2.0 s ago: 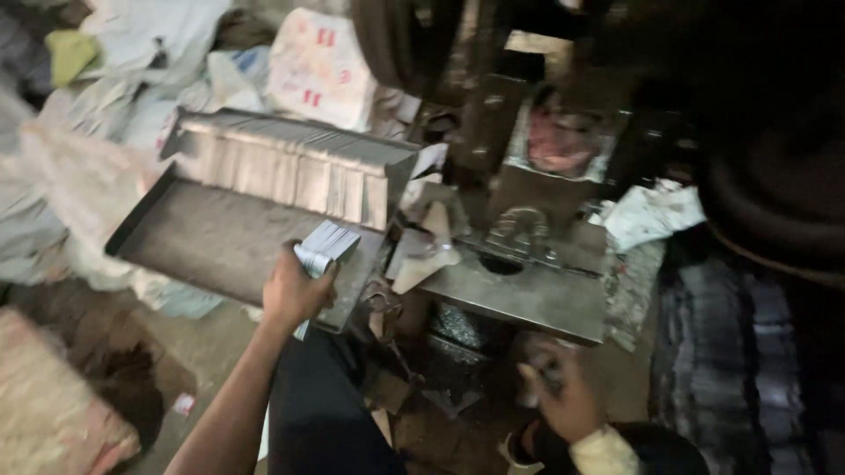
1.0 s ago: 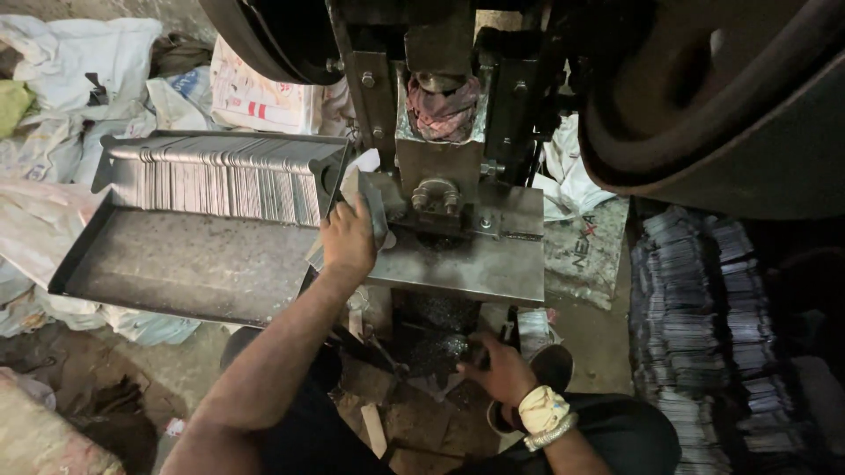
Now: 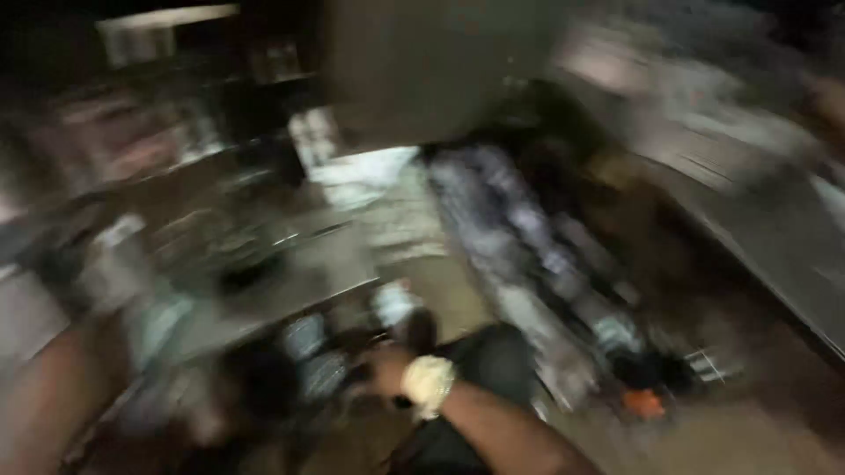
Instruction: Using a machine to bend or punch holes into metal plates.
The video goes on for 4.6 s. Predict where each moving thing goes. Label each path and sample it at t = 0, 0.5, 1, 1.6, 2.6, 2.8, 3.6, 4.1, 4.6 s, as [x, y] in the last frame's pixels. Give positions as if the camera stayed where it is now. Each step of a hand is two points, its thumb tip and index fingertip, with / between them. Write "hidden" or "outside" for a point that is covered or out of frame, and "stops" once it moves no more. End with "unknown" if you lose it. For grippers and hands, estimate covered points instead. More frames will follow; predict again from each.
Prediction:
notched metal plate: hidden hidden hidden [261, 313] [260, 296] [264, 295] [254, 289] [279, 316] [281, 296]
right hand: [353, 396]/[356, 364] [382, 398]/[384, 372] [383, 405]/[390, 377] [394, 396]/[401, 389] [317, 335]/[321, 313] [295, 282]/[297, 267] [275, 320]/[253, 297] [273, 308]/[273, 318] [270, 275]/[270, 289]

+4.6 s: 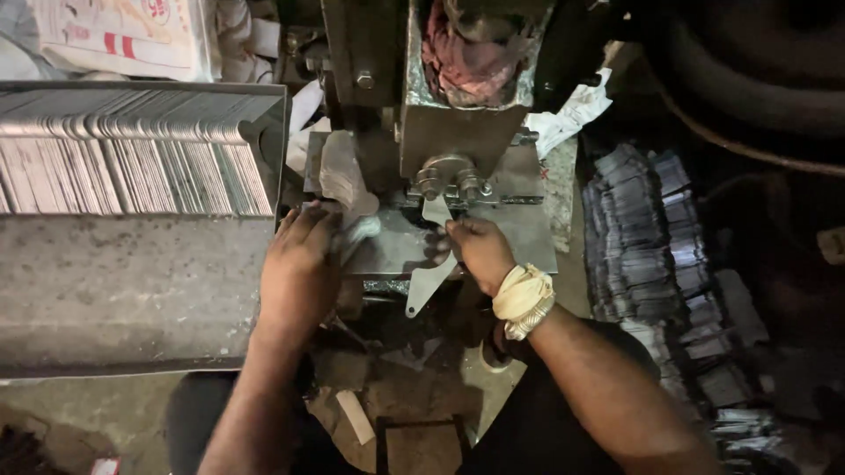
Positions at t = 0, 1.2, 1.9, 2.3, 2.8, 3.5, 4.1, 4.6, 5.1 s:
notched metal plate: [452, 248] [531, 205] [531, 204] [531, 204] [531, 204] hidden hidden hidden hidden
notched metal plate: hidden [456, 241] [428, 281] [454, 244] [456, 246] [543, 221] [532, 201] stops
notched metal plate: hidden hidden hidden hidden [397, 229] [453, 247] [452, 245] [437, 261] [453, 245]
left hand: [330, 242]/[336, 213] [432, 296]/[441, 267] [420, 300]/[417, 272] [331, 241]/[331, 213] [378, 291]/[384, 260] [437, 294]/[442, 269] [439, 286]/[439, 258] [395, 280]/[383, 240] [325, 238]/[328, 210]
right hand: [449, 222]/[442, 235] [530, 186]/[536, 181] [456, 301]/[447, 281] [450, 221]/[440, 235] [452, 224]/[443, 234] [548, 209]/[550, 206] [519, 224]/[517, 210] [457, 289]/[455, 280] [450, 221]/[440, 234]

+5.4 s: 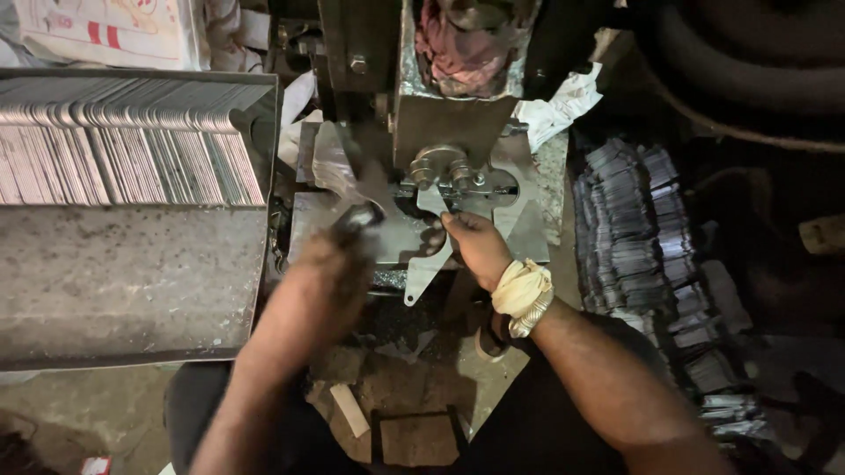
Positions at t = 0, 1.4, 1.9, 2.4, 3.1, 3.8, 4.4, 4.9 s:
notched metal plate: [449, 235] [524, 190] [524, 190] [524, 190] [524, 190] hidden hidden hidden
notched metal plate: [388, 215] [461, 225] [431, 248] [423, 242] [515, 246] [532, 190] stops
notched metal plate: hidden hidden hidden hidden [444, 238] [449, 235] [436, 259] [446, 239]
right hand: [444, 215]/[436, 229] [460, 282]/[450, 247] [432, 268]/[430, 262] [425, 222]/[419, 226] [525, 237]/[522, 234] [534, 192]/[545, 184] [450, 286]/[448, 281] [442, 215]/[432, 229]

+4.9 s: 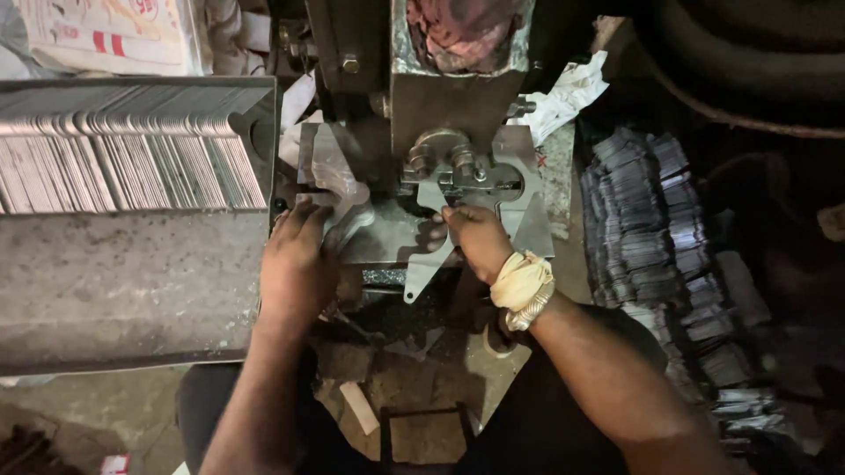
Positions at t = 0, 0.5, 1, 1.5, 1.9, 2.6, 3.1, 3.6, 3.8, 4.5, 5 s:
notched metal plate: [448, 234] [454, 237] [539, 217] [534, 183] [536, 186] [536, 186] [536, 186] hidden hidden hidden hidden
notched metal plate: hidden [461, 270] [480, 237] [476, 241] [451, 282] [457, 237] [465, 255] [558, 214] [548, 184] [576, 197] [576, 197]
notched metal plate: hidden hidden hidden hidden hidden hidden [517, 299] [509, 252] [519, 239] [503, 271] [479, 256]
left hand: [321, 243]/[324, 208] [420, 301]/[429, 273] [434, 278]/[439, 246] [436, 275]/[438, 245] [433, 283]/[435, 259] [334, 235]/[329, 210] [411, 295]/[418, 270] [438, 276]/[444, 247] [431, 278]/[441, 246] [434, 285]/[435, 259] [339, 238]/[324, 212]
right hand: [443, 210]/[434, 224] [452, 221]/[446, 229] [543, 198]/[548, 197] [537, 184]/[548, 173] [445, 278]/[433, 247] [445, 210]/[437, 225] [451, 217]/[446, 225] [551, 191]/[559, 190] [532, 171]/[537, 168] [449, 273]/[437, 239] [453, 223]/[444, 234]

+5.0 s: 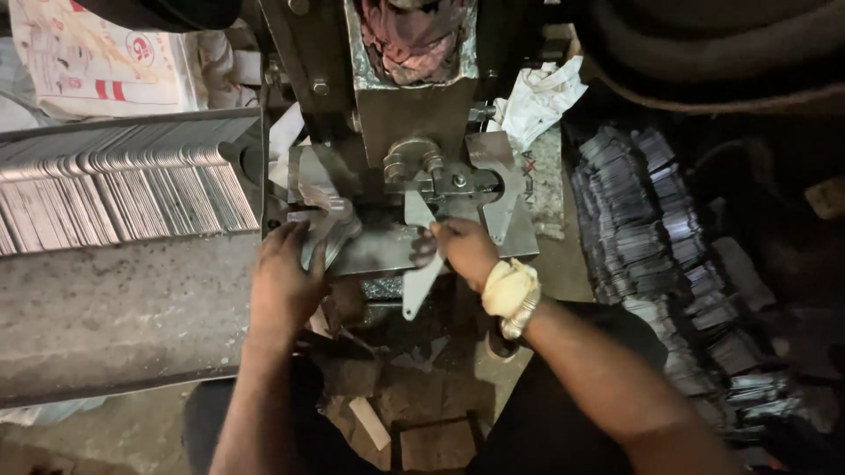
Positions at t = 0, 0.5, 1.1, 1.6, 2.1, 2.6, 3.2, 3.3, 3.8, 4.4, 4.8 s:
notched metal plate: [434, 247] [424, 241] [503, 230] [505, 181] [480, 195] [480, 195] [480, 195] [480, 195] [480, 195] hidden hidden
notched metal plate: hidden [336, 208] [430, 236] [431, 239] [420, 234] [431, 249] [433, 242] [433, 246] [522, 222] [508, 191] [508, 191]
notched metal plate: hidden hidden hidden hidden hidden hidden [353, 222] [392, 237] [428, 239] [432, 243] [421, 239]
left hand: [320, 247]/[306, 225] [319, 248]/[318, 226] [421, 281]/[418, 254] [420, 280]/[421, 251] [423, 288]/[418, 264] [313, 253]/[305, 220] [339, 266]/[346, 239] [374, 289]/[382, 257] [422, 280]/[420, 256] [421, 280]/[420, 256] [417, 297]/[419, 271]
right hand: [432, 228]/[425, 239] [427, 220]/[418, 232] [517, 218]/[516, 215] [508, 175]/[519, 168] [433, 277]/[414, 241] [432, 228]/[425, 241] [426, 218]/[419, 233] [430, 223]/[427, 238] [531, 207]/[531, 205] [505, 196]/[511, 186] [432, 282]/[419, 256]

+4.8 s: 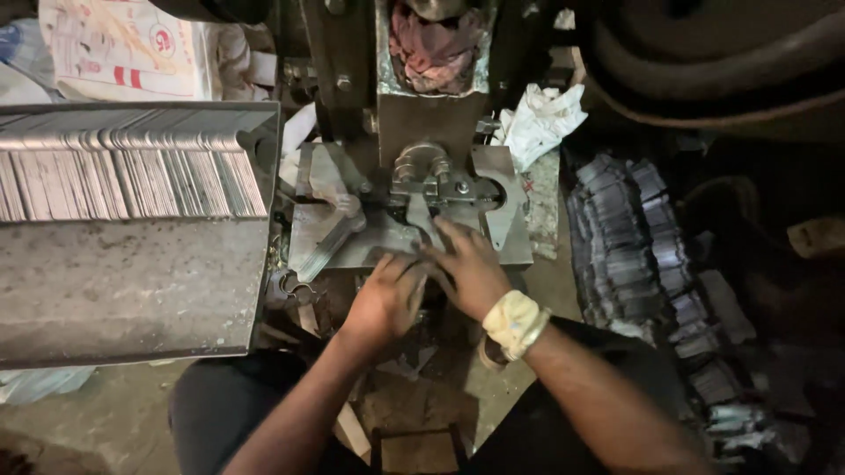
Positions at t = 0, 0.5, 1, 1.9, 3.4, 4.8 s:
notched metal plate: [428, 230] [438, 239] [441, 238] [507, 194] [514, 187] hidden
notched metal plate: hidden hidden [375, 216] [437, 230] [434, 236] [514, 194]
left hand: [421, 283]/[425, 258] [326, 241]/[320, 212] [347, 257]/[353, 227] [421, 275]/[424, 245] [327, 244]/[329, 215] [425, 276]/[426, 248]
right hand: [436, 271]/[426, 245] [436, 219]/[427, 231] [434, 218]/[425, 229] [515, 181]/[517, 176] [432, 217]/[421, 228] [506, 190]/[510, 182]

